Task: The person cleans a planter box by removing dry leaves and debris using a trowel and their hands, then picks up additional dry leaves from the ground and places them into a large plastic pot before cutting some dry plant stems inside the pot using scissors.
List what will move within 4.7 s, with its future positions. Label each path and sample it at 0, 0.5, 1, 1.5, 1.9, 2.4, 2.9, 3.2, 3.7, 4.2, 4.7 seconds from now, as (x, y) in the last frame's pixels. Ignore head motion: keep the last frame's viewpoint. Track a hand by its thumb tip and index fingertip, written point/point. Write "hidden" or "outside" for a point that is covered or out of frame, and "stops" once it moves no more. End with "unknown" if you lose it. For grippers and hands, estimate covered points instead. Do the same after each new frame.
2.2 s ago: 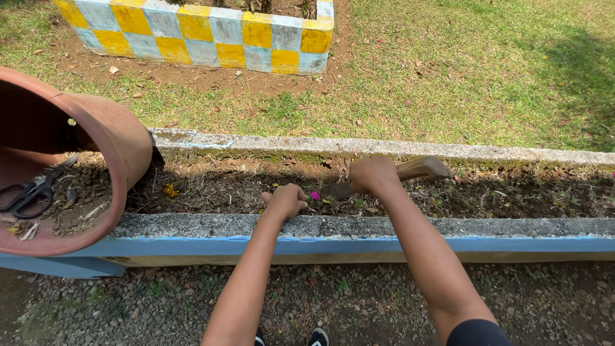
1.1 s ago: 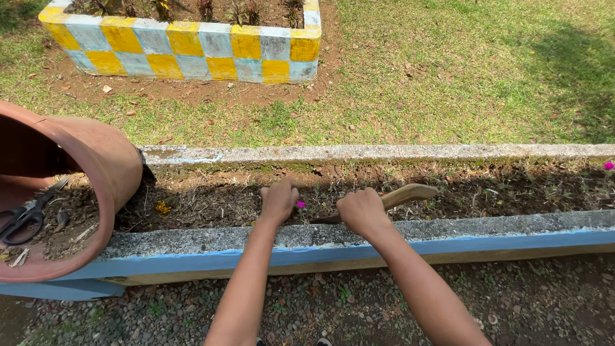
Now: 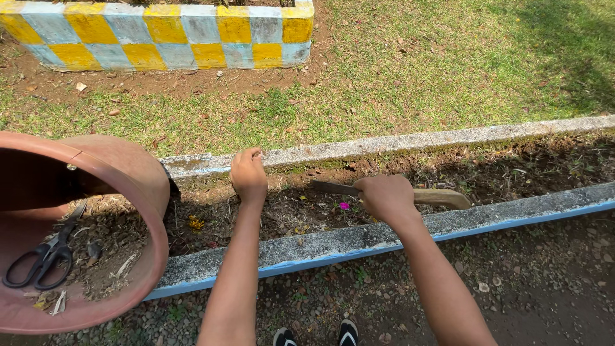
wooden-handled trowel: (386, 194) (362, 186) (349, 181) (359, 187) (363, 195) (366, 200) (390, 189) (376, 196) (363, 186) (349, 192) (333, 206)
left hand: (258, 157)/(258, 150) (276, 176)/(278, 177) (270, 191)/(268, 180) (270, 195)/(271, 190) (274, 196)/(275, 192) (290, 188)/(285, 200) (291, 182)/(285, 198) (314, 200)/(291, 194) (293, 197)/(284, 189) (235, 192)/(239, 182) (266, 198)/(256, 189)
right hand: (363, 195)/(356, 190) (335, 188)/(343, 198) (323, 187)/(322, 186) (336, 182)/(340, 187) (345, 191)/(346, 193) (344, 193)/(345, 197) (367, 191)/(368, 193) (353, 201)/(354, 200) (336, 197)/(334, 203) (323, 200)/(324, 205) (312, 208)/(317, 215)

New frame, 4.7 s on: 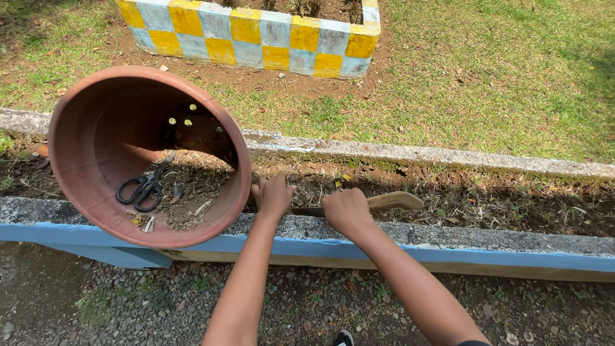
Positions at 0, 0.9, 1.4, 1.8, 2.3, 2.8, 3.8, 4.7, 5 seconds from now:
wooden-handled trowel: (356, 206) (362, 191) (335, 199) (372, 182) (366, 194) (364, 194) (342, 170) (395, 194) (385, 217)
left hand: (293, 187)/(285, 178) (274, 181)/(278, 170) (283, 188)/(281, 180) (277, 174)/(279, 173) (277, 175)/(277, 173) (283, 174)/(280, 172) (296, 212)/(291, 200) (330, 213)/(321, 190) (336, 209)/(323, 187)
right hand: (335, 204)/(338, 211) (337, 193)/(340, 199) (316, 191)/(314, 196) (347, 185)/(349, 191) (341, 187)/(345, 196) (339, 193)/(341, 195) (323, 173)/(313, 173) (365, 206)/(371, 212) (366, 206)/(368, 213)

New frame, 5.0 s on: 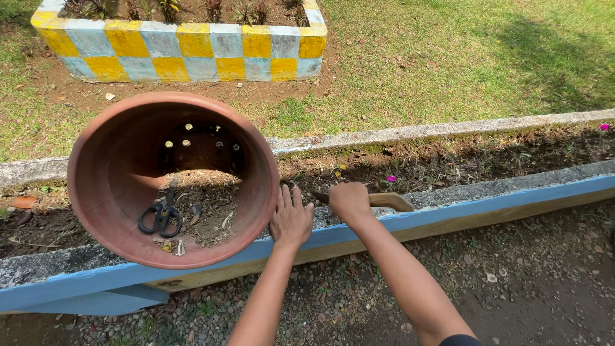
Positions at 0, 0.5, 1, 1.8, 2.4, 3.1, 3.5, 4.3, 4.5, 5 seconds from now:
wooden-handled trowel: (357, 199) (361, 209) (339, 178) (326, 209) (312, 213) (312, 213) (312, 213) hidden hidden hidden
left hand: (310, 202)/(294, 184) (311, 203)/(297, 183) (310, 203)/(304, 182) (293, 219)/(284, 197) (321, 248)/(306, 222) (332, 309)/(331, 279) (423, 337)/(420, 305) (596, 308)/(586, 277) outside outside
right hand: (337, 192)/(341, 198) (345, 202)/(340, 200) (344, 191)/(343, 168) (319, 244)/(325, 222) (344, 279)/(358, 251) (361, 332)/(376, 306) outside/(488, 331) outside outside outside

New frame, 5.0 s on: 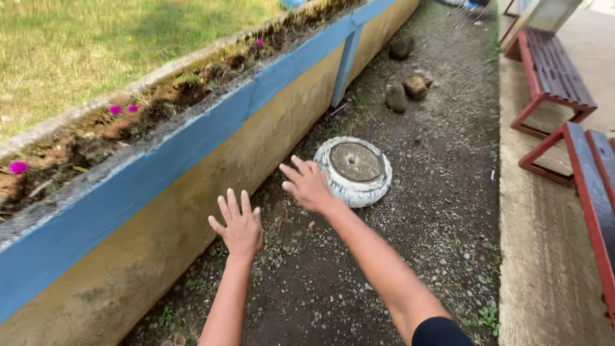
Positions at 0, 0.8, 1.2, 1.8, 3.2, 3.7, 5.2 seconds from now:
bunch of dry brown leaves: hidden hidden hidden hidden (296, 227) (298, 233) (283, 214)
left hand: (256, 212)/(241, 195) (296, 176)/(283, 165) (289, 194)/(283, 185) (289, 221)/(281, 215) (297, 243)/(299, 238) (294, 225)/(295, 228) (285, 216)/(283, 214)
right hand: (284, 190)/(281, 171) (305, 159)/(298, 154) (297, 182)/(292, 176) (286, 214)/(277, 207) (313, 220)/(308, 220) (298, 229)/(298, 228) (289, 206)/(288, 198)

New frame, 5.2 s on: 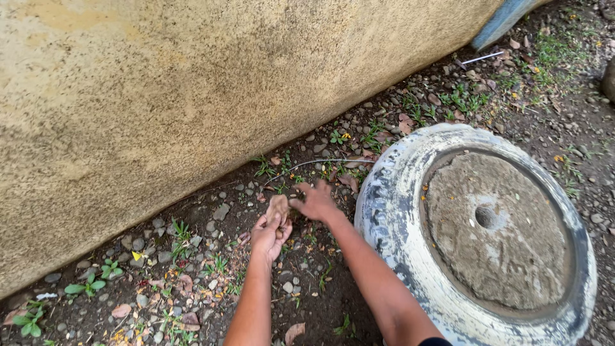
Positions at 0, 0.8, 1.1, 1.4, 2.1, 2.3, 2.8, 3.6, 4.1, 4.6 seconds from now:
bunch of dry brown leaves: (278, 210) (270, 223) (274, 221) (272, 218) (256, 229) (261, 227) (265, 220) (236, 206) (196, 242) (166, 268)
left hand: (278, 215)/(279, 208) (268, 223)/(269, 216) (272, 223)/(274, 214) (269, 222)/(270, 215) (256, 226)/(257, 218) (259, 225)/(261, 218) (260, 224)/(262, 217) (242, 207)/(245, 202) (201, 245)/(187, 233) (167, 261)/(154, 250)
right hand: (292, 203)/(300, 184) (332, 179)/(328, 177) (300, 205)/(317, 185) (287, 238)/(298, 214) (300, 220)/(293, 212) (300, 245)/(294, 246) (290, 226)/(287, 226) (254, 225)/(256, 194) (237, 208)/(224, 193) (240, 202)/(240, 184)

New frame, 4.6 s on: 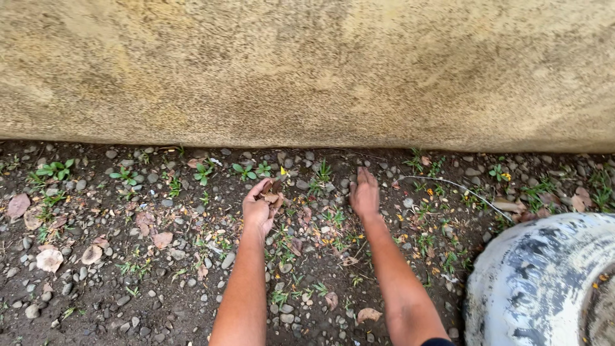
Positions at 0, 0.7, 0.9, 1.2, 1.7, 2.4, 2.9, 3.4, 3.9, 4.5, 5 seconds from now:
bunch of dry brown leaves: (271, 198) (253, 192) (180, 177) outside hidden hidden hidden hidden hidden hidden hidden
left hand: (274, 193)/(270, 179) (258, 178)/(258, 162) (199, 170)/(195, 149) outside outside unknown
right hand: (350, 182)/(360, 166) (244, 181)/(240, 169) (156, 171)/(146, 156) outside unknown

